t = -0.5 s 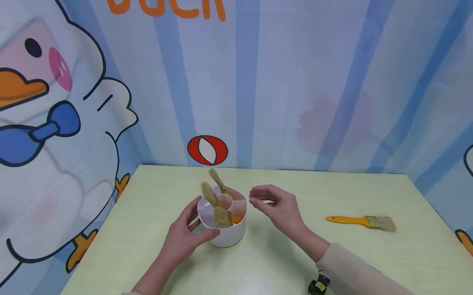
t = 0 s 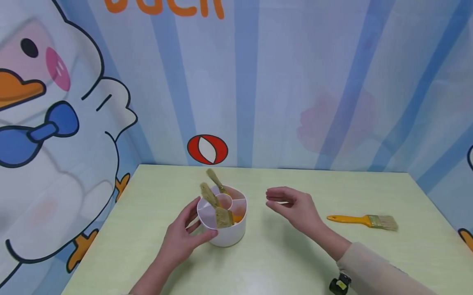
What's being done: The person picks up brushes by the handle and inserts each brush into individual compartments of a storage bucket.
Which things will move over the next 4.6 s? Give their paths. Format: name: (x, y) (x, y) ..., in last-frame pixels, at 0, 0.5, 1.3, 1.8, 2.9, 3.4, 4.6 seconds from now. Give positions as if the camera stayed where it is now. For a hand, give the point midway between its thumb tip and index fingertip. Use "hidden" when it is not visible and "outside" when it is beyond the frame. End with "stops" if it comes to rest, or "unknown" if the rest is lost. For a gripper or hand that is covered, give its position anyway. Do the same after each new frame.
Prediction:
yellow-handled paintbrush: (364, 220) (364, 220) (364, 220) (362, 219) (332, 209) (331, 209) (310, 210)
left hand: (212, 207) (209, 209) (201, 204) (207, 207) (207, 209) stops
right hand: (264, 195) (285, 196) (326, 208) (334, 218) (311, 211) (317, 213) (303, 206)

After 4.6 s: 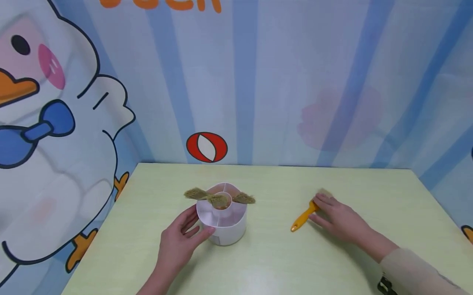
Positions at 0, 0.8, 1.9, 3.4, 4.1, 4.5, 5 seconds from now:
yellow-handled paintbrush: (311, 210) (308, 215) (317, 221) (311, 216) (292, 219) (265, 224) (249, 203)
right hand: (305, 204) (298, 206) (313, 221) (306, 213) (289, 215) (265, 220) (249, 202)

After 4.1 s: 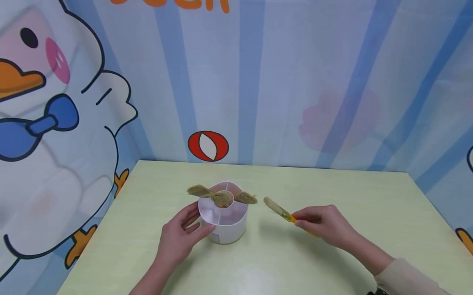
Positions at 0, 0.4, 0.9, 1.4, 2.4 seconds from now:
yellow-handled paintbrush: (292, 219) (266, 223) (251, 202) (247, 184) (240, 194)
right hand: (289, 215) (266, 219) (250, 201) (246, 183) (240, 197)

